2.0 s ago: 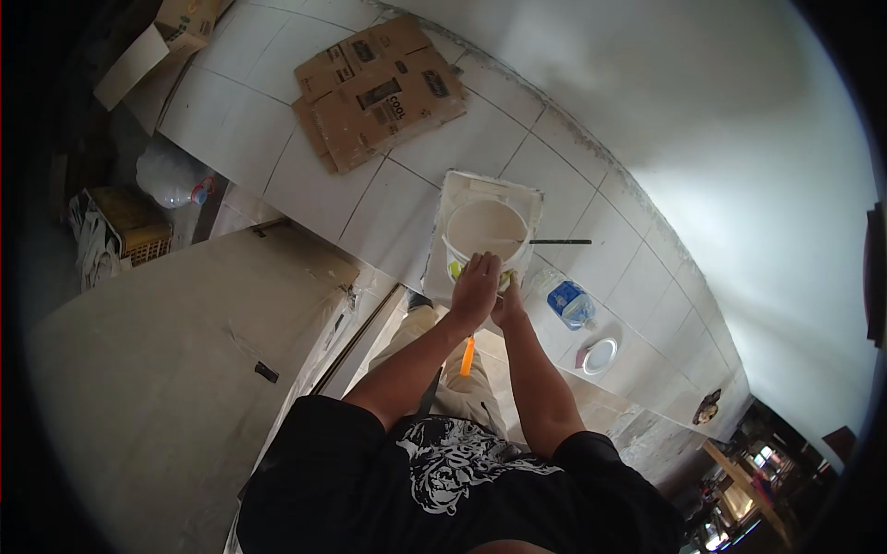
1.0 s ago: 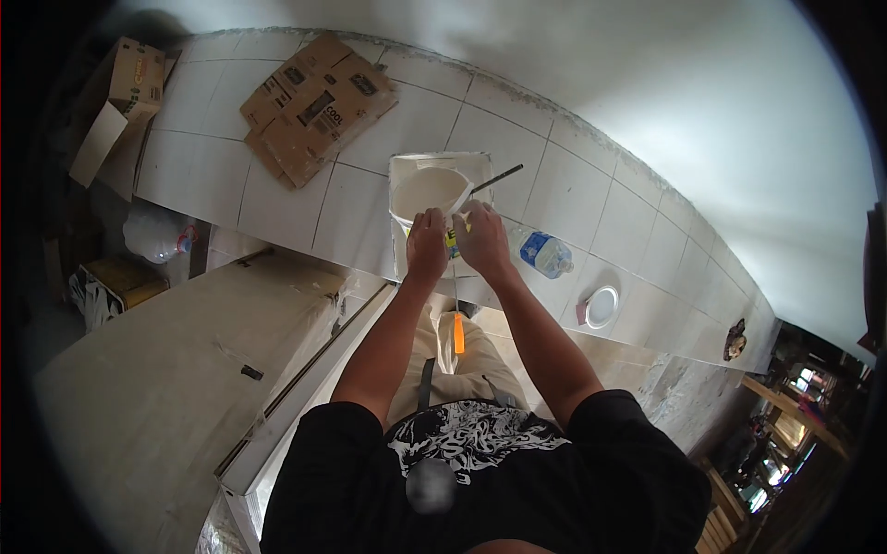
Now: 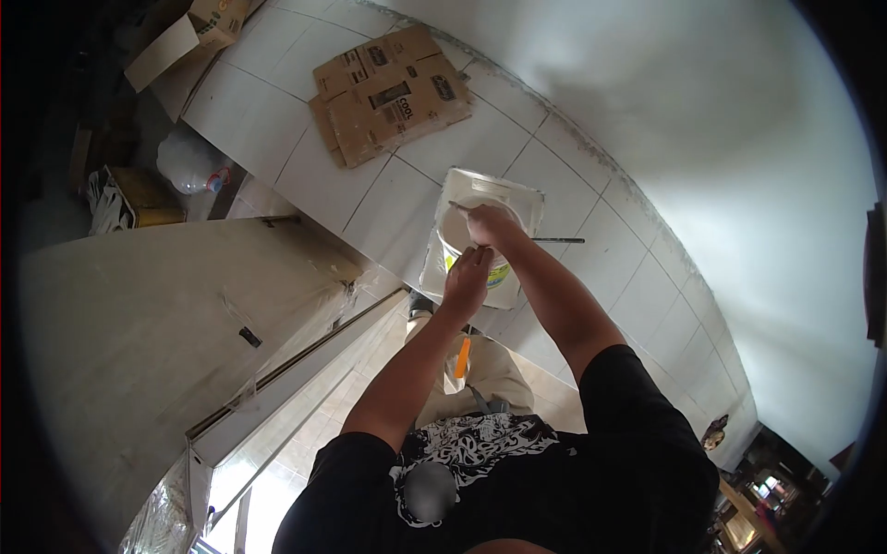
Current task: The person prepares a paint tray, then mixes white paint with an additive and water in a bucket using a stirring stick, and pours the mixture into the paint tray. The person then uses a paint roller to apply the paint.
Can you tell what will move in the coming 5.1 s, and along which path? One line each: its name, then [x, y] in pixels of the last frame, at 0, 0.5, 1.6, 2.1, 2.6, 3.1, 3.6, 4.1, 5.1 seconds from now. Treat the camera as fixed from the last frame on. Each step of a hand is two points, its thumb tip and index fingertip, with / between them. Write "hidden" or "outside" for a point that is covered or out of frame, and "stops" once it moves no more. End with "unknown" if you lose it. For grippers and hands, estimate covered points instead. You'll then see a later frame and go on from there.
white paint bucket: [468, 240] [475, 237] [482, 236] [481, 240] [482, 236] [478, 232] [479, 253] [484, 263] [527, 390]
left hand: [485, 268]/[488, 255] [482, 271]/[486, 261] [482, 273]/[484, 265] [481, 276]/[484, 267] [482, 275]/[484, 265] [487, 268]/[486, 251] [490, 278]/[493, 246] [506, 325]/[511, 291] [550, 448]/[548, 433]
right hand: [477, 226]/[454, 206] [497, 223]/[475, 198] [504, 174]/[518, 191] [493, 173]/[496, 192] [491, 170]/[500, 196] [525, 240]/[532, 232] [545, 230]/[545, 221] [569, 282]/[558, 260] [598, 438]/[593, 413]

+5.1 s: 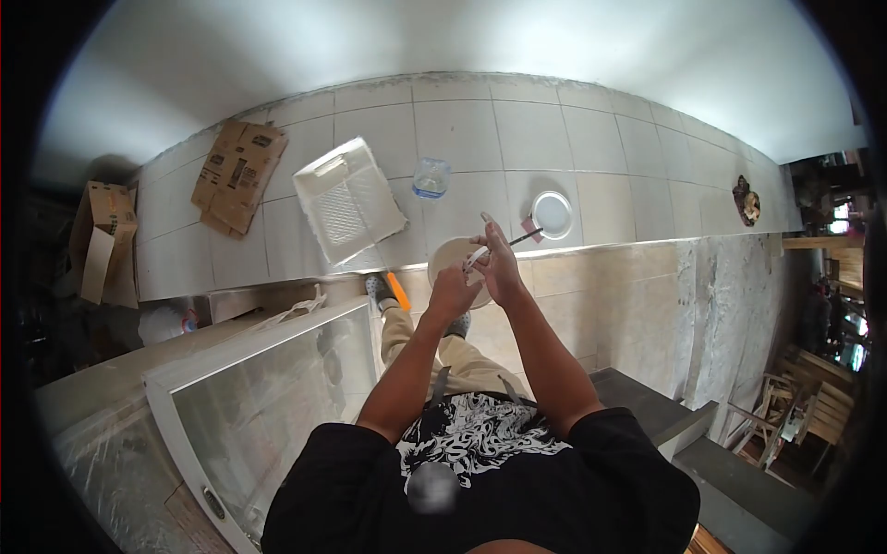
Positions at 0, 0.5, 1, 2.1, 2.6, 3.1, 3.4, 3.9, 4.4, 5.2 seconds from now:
white paint bucket: [456, 267] [483, 221] stops
round white lid with green label: [552, 215] [552, 215] [552, 215] [552, 215] [552, 213] [572, 190] [599, 170] [494, 204] [483, 220] [482, 213]
left hand: [482, 283]/[468, 272] [508, 242]/[499, 228] [509, 244]/[505, 225] [557, 239]/[556, 226] [545, 229]/[535, 206] [557, 234]/[547, 208] [582, 255]/[585, 237] [487, 257]/[481, 239] [466, 277]/[456, 258] [468, 237]/[448, 211]
right hand: [490, 225]/[482, 216] [522, 196]/[518, 186] [508, 209]/[513, 195] [574, 233]/[588, 229] [560, 228]/[578, 219] [587, 204]/[603, 195] [612, 195]/[628, 188] [506, 238]/[506, 232] [485, 253]/[483, 248] [500, 250]/[503, 232]

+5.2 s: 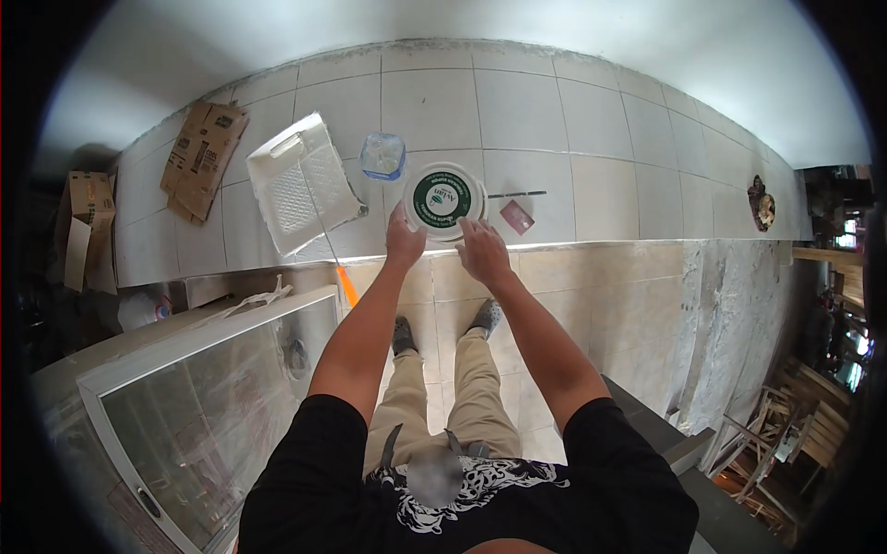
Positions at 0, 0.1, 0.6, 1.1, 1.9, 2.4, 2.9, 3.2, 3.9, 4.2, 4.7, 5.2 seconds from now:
clear water bottle with blue label: [383, 155] [383, 155] [383, 155] [388, 158] [381, 165] [310, 187] [248, 181] [272, 179] [305, 199] [311, 206] [308, 200] [314, 190]
left hand: [424, 228]/[401, 196] [426, 236]/[402, 205] [393, 255]/[373, 226] [357, 216]/[342, 186] [337, 209]/[318, 185] [283, 214]/[261, 169] [209, 209]/[199, 181] [210, 211]/[212, 179] [256, 202]/[262, 185] [261, 205]/[270, 190] [261, 198]/[269, 185] [267, 190]/[277, 178]
right hand: [459, 247]/[462, 224] [457, 247]/[461, 221] [431, 243]/[442, 213] [372, 171]/[392, 129] [357, 151]/[354, 125] [206, 180]/[195, 128] [153, 177]/[152, 117] [192, 197]/[223, 146] [246, 186]/[271, 169] [251, 187]/[278, 176] [247, 178]/[265, 178] [249, 170]/[267, 173]

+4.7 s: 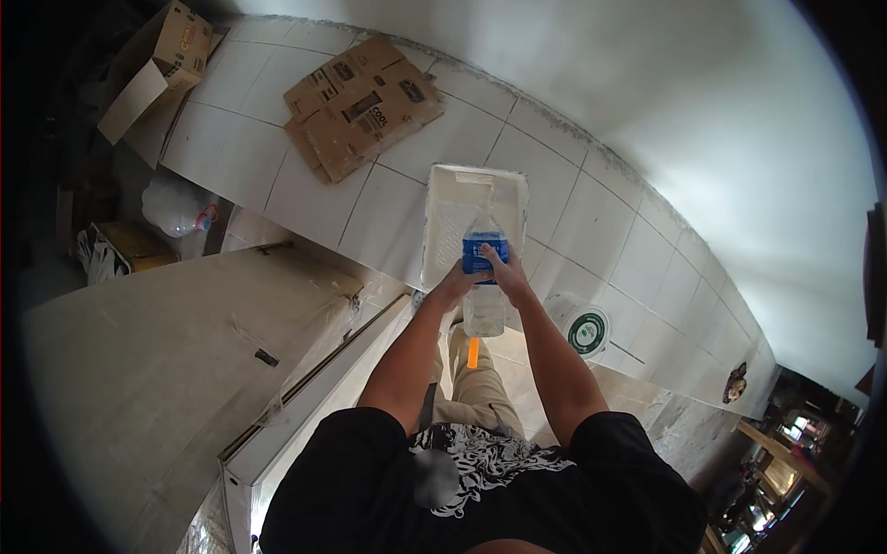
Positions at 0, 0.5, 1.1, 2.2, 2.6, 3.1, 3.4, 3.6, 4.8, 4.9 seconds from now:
clear water bottle with blue label: [484, 259] [492, 252] [491, 247] [530, 252] [584, 261] [578, 248] [571, 260] [565, 262] [569, 256] [569, 256]
white paint tray: [473, 224] [473, 224] [473, 224] [473, 224] [473, 224] [473, 224] [473, 224] [473, 224] [473, 239] [472, 246]
paint roller with orange handle: [473, 350] [473, 350] [473, 350] [473, 350] [473, 350] [473, 350] [473, 350] [473, 350] [473, 350] [492, 288]
left hand: [495, 276]/[492, 255] [501, 270]/[498, 249] [499, 261]/[497, 244] [531, 284]/[525, 246] [577, 288]/[586, 242] [572, 266]/[581, 226] [569, 283]/[574, 243] [554, 294]/[557, 253] [441, 269]/[426, 256] [440, 267]/[429, 260]
right hand: [487, 244]/[489, 242] [492, 236]/[492, 238] [491, 227]/[491, 231] [531, 258]/[547, 237] [578, 277]/[614, 255] [575, 259]/[609, 245] [567, 274]/[604, 264] [554, 284]/[586, 277] [505, 261]/[520, 258] [506, 263]/[516, 265]

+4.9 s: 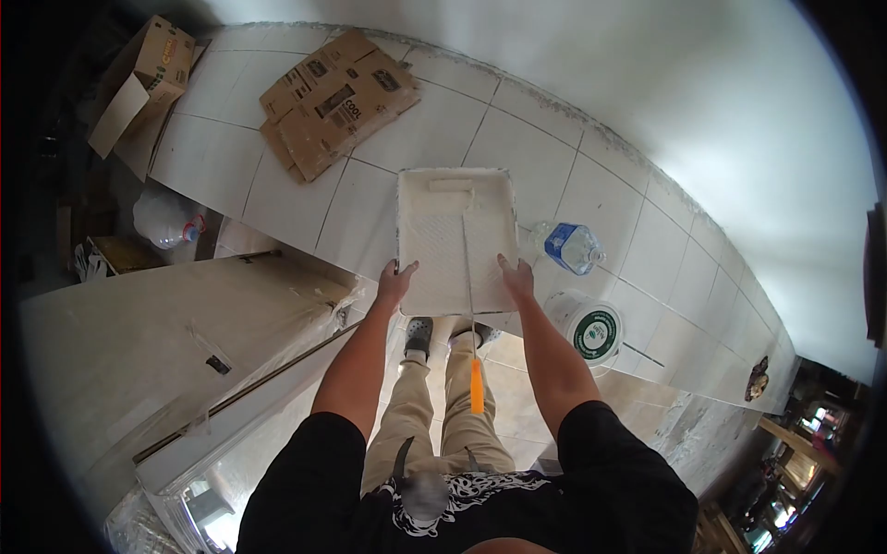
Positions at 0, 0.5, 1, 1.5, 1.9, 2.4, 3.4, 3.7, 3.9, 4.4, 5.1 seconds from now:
white paint tray: [457, 241] [442, 252] [462, 333] [452, 491] outside outside outside outside outside outside outside
paint roller with orange handle: [468, 283] [470, 306] [539, 393] [529, 509] outside outside outside outside outside outside outside
left hand: [419, 265]/[409, 259] [374, 295]/[377, 292] [389, 440]/[407, 417] outside/[426, 534] outside outside outside outside outside outside outside
right hand: [496, 257]/[510, 260] [518, 263]/[526, 256] [616, 350]/[614, 305] [572, 502]/[576, 455] outside/[496, 548] outside outside outside outside outside outside

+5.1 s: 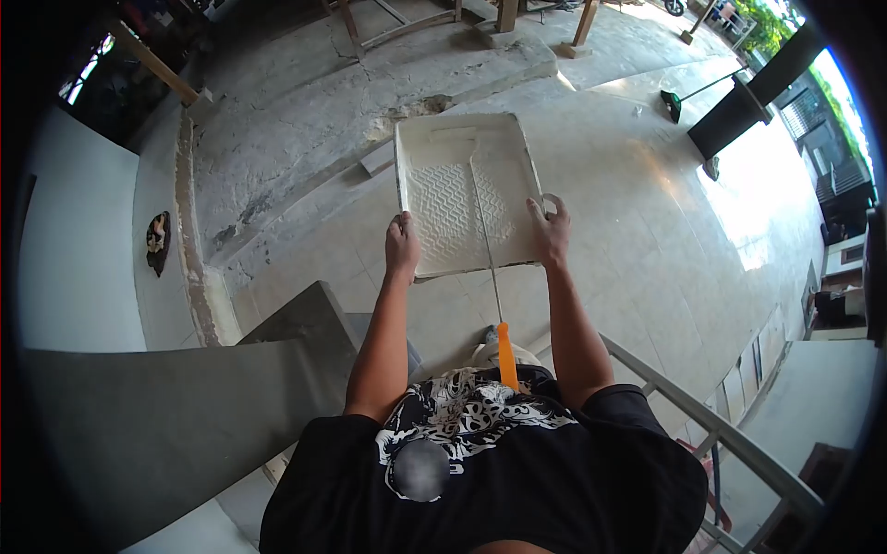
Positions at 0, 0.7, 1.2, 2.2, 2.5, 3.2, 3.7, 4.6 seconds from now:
white paint tray: [468, 195] [628, 155] [739, 257] [752, 419] [755, 436] [736, 471] [713, 481] [693, 478]
paint roller with orange handle: [488, 245] [628, 197] [716, 273] [743, 406] [751, 421] [737, 458] [715, 470] [695, 468]
left hand: [404, 212]/[410, 215] [604, 149]/[588, 150] [729, 232]/[717, 223] [762, 397]/[757, 393] [766, 419]/[761, 415] [754, 453]/[748, 448] [728, 464]/[723, 458] [708, 459]/[707, 458]
right hand: [530, 201]/[543, 197] [664, 188]/[675, 195] [741, 300]/[740, 315] [738, 437]/[728, 446] [744, 448]/[735, 456] [725, 478]/[716, 482] [705, 488]/[698, 490] [688, 480]/[681, 487]

